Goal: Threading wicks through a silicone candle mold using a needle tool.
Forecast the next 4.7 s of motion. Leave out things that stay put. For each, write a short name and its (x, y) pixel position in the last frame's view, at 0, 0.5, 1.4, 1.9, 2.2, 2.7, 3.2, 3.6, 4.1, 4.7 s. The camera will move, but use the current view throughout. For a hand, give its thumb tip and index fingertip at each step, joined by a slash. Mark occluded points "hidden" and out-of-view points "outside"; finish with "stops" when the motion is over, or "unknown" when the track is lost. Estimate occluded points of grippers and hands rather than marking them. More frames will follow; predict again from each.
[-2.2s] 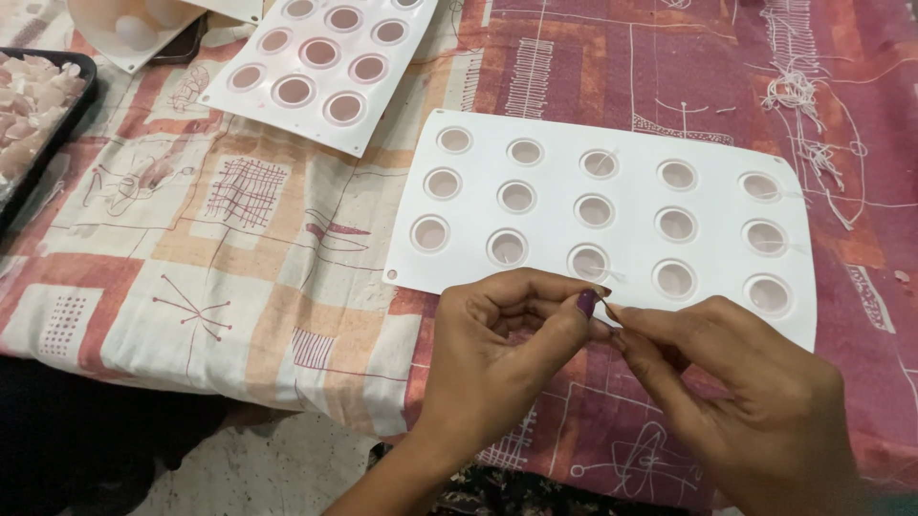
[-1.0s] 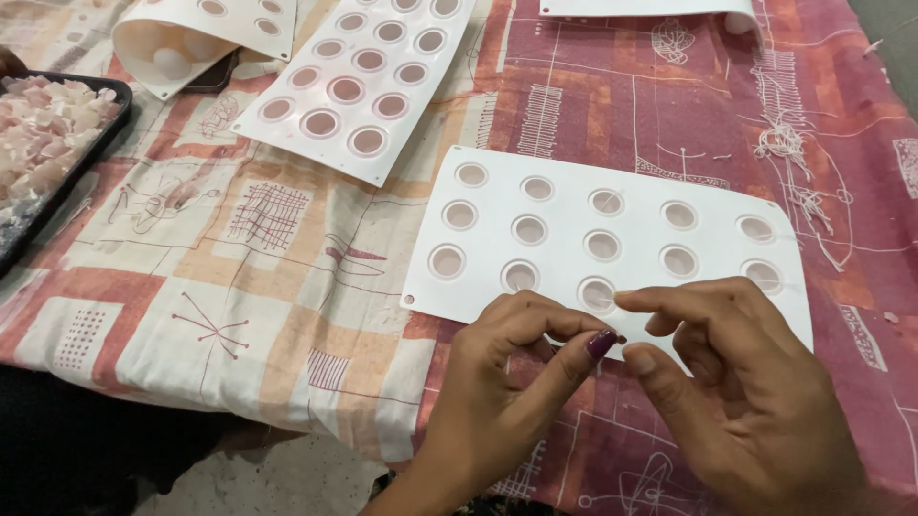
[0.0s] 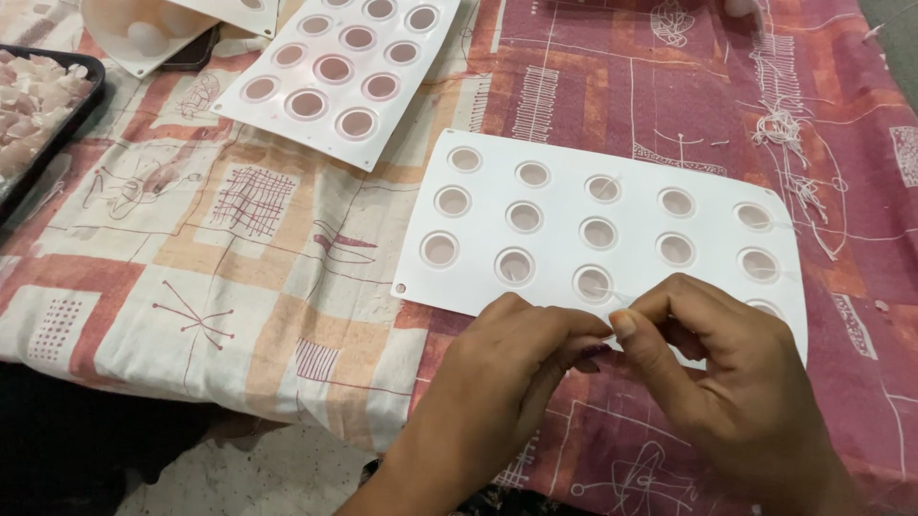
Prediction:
long metal needle: hidden (664, 301) (684, 312) (689, 319) (720, 307) (611, 336) (608, 337) (607, 340) (604, 346) (599, 345)
short white wick: (608, 340) (588, 331) (584, 331) (607, 342) (598, 321) (589, 319) (589, 319) (590, 321) stops
left hand: (590, 350)/(601, 322) (582, 345)/(586, 297) (608, 392)/(589, 270) (593, 358)/(604, 323) (581, 339)/(597, 318) (573, 334)/(592, 315) (569, 332)/(588, 319) (569, 333)/(587, 326) stops
right hand: (617, 323)/(618, 344) (598, 337)/(595, 328) (616, 328)/(617, 321) (625, 325)/(625, 326) (704, 333)/(660, 309) (621, 366)/(620, 335) (618, 367)/(615, 336) (618, 376)/(610, 343) (613, 385)/(607, 351) (608, 381)/(602, 347)

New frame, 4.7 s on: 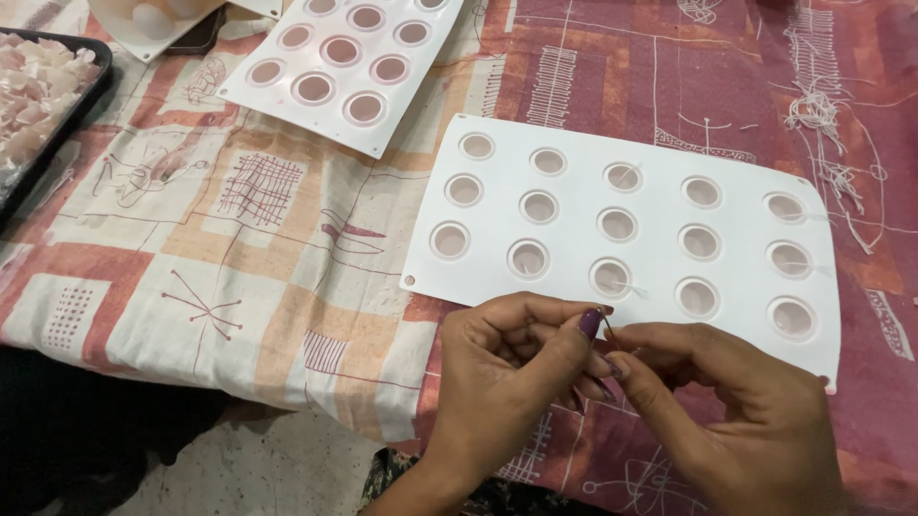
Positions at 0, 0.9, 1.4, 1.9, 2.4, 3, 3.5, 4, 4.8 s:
long metal needle: (614, 335) (613, 335) (618, 336) (619, 338) (619, 335) (626, 329) (619, 328) (637, 322) (623, 326)
short white wick: (598, 312) (596, 313) (571, 332) (566, 333) (565, 333) (570, 327) (562, 326) (584, 301) (634, 285)
left hand: (581, 324)/(598, 320) (580, 326)/(598, 319) (586, 328)/(601, 320) (587, 328)/(601, 321) (584, 324)/(603, 316) (594, 322)/(614, 312) (589, 319)/(609, 310) (590, 338)/(598, 275) (600, 334)/(593, 307)
right hand: (623, 373)/(617, 337) (628, 376)/(613, 337) (629, 374)/(617, 335) (629, 374)/(617, 335) (634, 370)/(622, 331) (638, 363)/(630, 329) (631, 364)/(624, 327) (648, 359)/(643, 319) (635, 355)/(637, 313)

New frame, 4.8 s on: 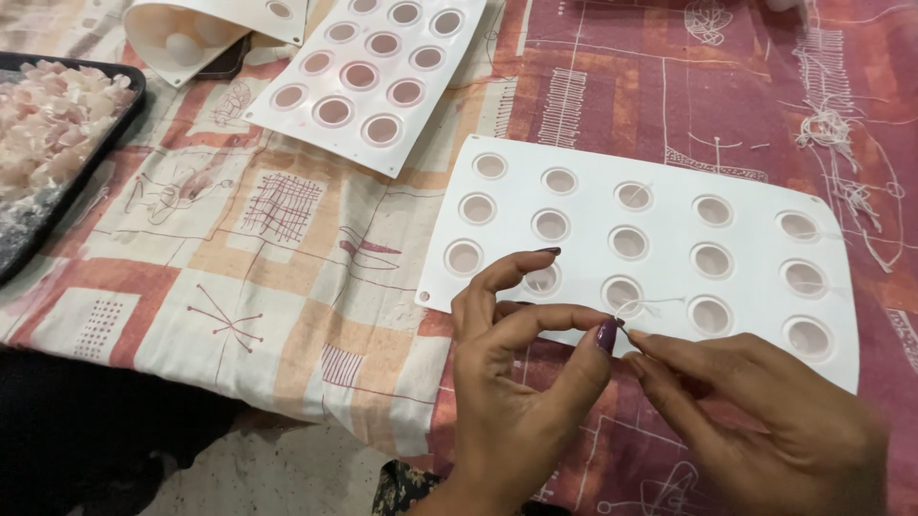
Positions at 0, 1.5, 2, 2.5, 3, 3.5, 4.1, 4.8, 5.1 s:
white silicone candle mold: (627, 242) (627, 242) (627, 242) (627, 242) (678, 253) (662, 192) (659, 172) (660, 170) (644, 185)
long metal needle: (635, 341) (774, 361) hidden hidden hidden hidden hidden (626, 229) (625, 253)
short white wick: (645, 301) (658, 367) hidden hidden hidden hidden hidden hidden hidden
left hand: (612, 349)/(604, 322) (614, 385)/(615, 359) (508, 266)/(512, 200) (457, 297)/(521, 210) (508, 177)/(526, 204) (463, 149)/(529, 144) (531, 169)/(549, 159) (546, 191)/(556, 169) (535, 208)/(549, 177)
right hand: (648, 370)/(650, 329) (739, 370)/(741, 349) unknown

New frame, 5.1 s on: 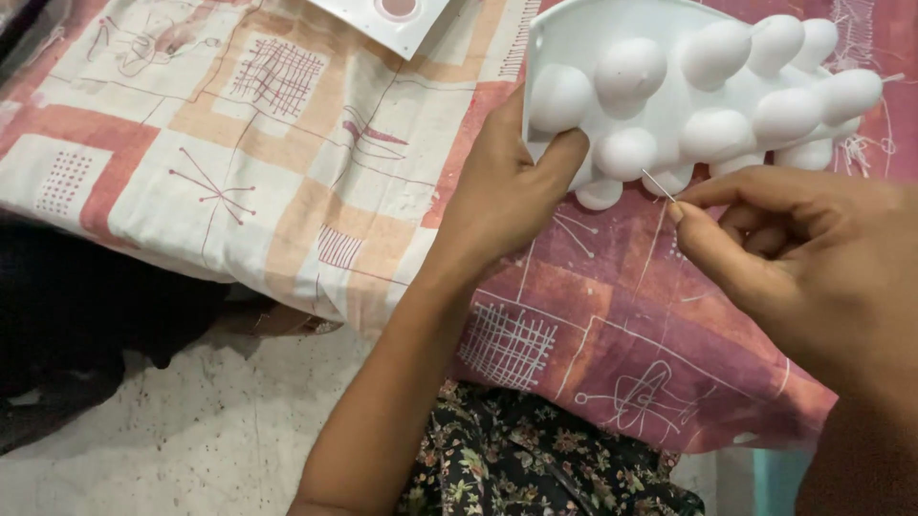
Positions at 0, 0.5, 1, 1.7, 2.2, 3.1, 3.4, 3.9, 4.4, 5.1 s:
white silicone candle mold: (703, 118) (712, 127) (754, 130) (729, 256) (738, 245) (731, 267) (731, 267) (731, 267) (758, 257) (723, 271)
long metal needle: (664, 191) (664, 203) (676, 210) (752, 217) (755, 228) (758, 247) hidden hidden hidden hidden
left hand: (580, 131)/(596, 99) (593, 148)/(606, 124) (613, 182)/(618, 158) (680, 279)/(715, 255) (672, 258)/(707, 187) (629, 322)/(660, 311) (621, 327)/(652, 320) (626, 323)/(653, 319) (657, 270)/(690, 221) (519, 293)/(600, 219)
right hand: (681, 214)/(688, 197) (678, 225)/(692, 206) (680, 243)/(698, 231) (725, 236)/(700, 230) (710, 148)/(694, 184) (757, 188)/(751, 207) (681, 288)/(671, 261) (654, 300)/(646, 276) (666, 235)/(655, 240) (868, 222)/(887, 201)

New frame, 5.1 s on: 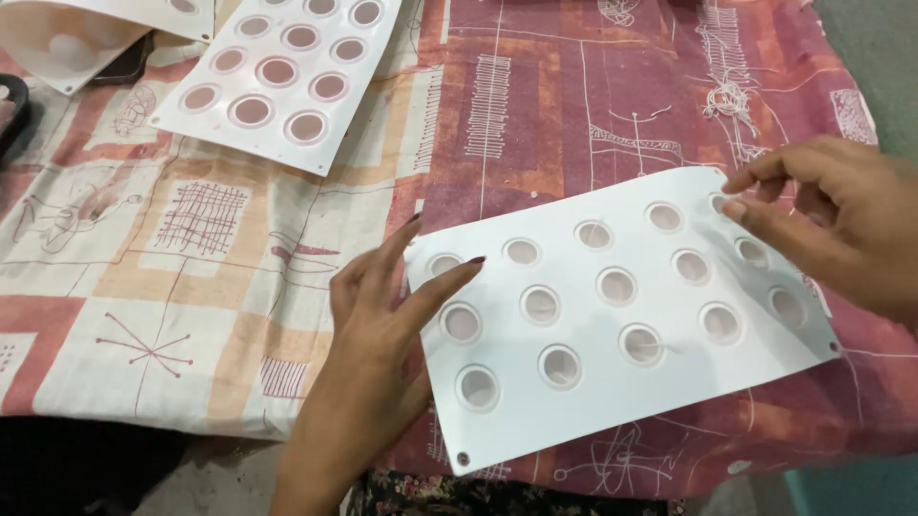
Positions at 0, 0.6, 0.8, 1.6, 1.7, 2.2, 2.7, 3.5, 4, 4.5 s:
white silicone candle mold: (617, 287) (554, 251) stops
long metal needle: hidden hidden hidden hidden hidden hidden hidden hidden (596, 353) (578, 331)
short white wick: hidden hidden hidden hidden hidden hidden (768, 126) (572, 378) (514, 319) (510, 305)
left hand: (428, 353)/(477, 272) (362, 273)/(418, 238) (478, 305)/(522, 270) (562, 281)/(605, 243) (643, 215)/(669, 190) (740, 154)/(739, 137) (706, 138)/(734, 88) (550, 390)/(563, 355) (504, 327)/(528, 313) (503, 310)/(536, 302)
right hand: (725, 217)/(738, 194) (824, 201)/(828, 188) (776, 212)/(783, 202) (758, 161)/(772, 159) (756, 159)/(769, 157) (766, 148)/(765, 141) (802, 130)/(798, 131) (605, 386)/(600, 367) (650, 366)/(634, 353) (609, 351)/(613, 339)

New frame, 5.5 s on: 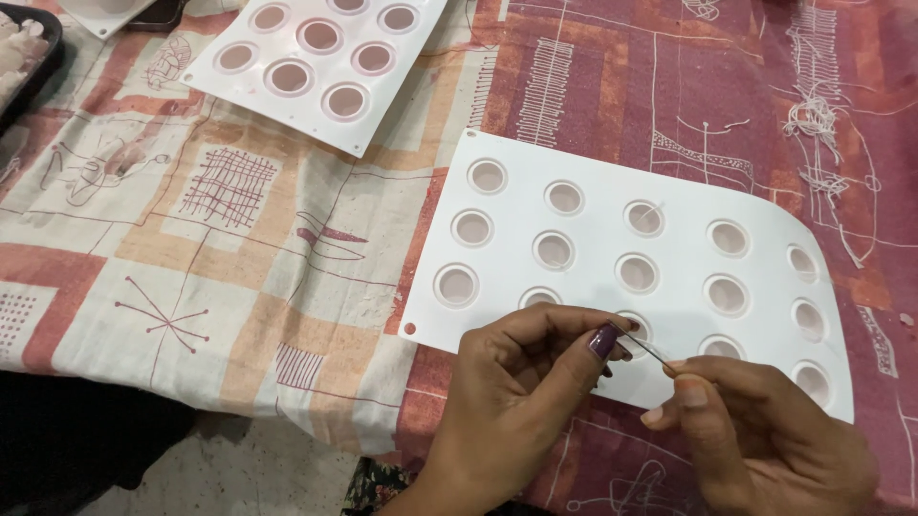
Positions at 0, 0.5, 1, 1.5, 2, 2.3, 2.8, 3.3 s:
long metal needle: (653, 354) (655, 362) (657, 358) (649, 365) (649, 365) (651, 368) (734, 312) (683, 338)
short white wick: (614, 328) (619, 337) (618, 335) (610, 341) (613, 340) (615, 345) (602, 354) (608, 363)
left hand: (599, 345)/(623, 327) (602, 354)/(623, 336) (600, 354)/(625, 333) (590, 353)/(618, 338) (592, 361)/(619, 340) (595, 367)/(620, 345) (597, 359)/(620, 320) (606, 376)/(603, 304)
right hand: (690, 378)/(684, 368) (692, 386)/(684, 378) (690, 389)/(686, 370) (684, 388)/(681, 375) (687, 400)/(682, 373) (689, 385)/(687, 367) (707, 369)/(688, 337) (634, 366)/(631, 334)

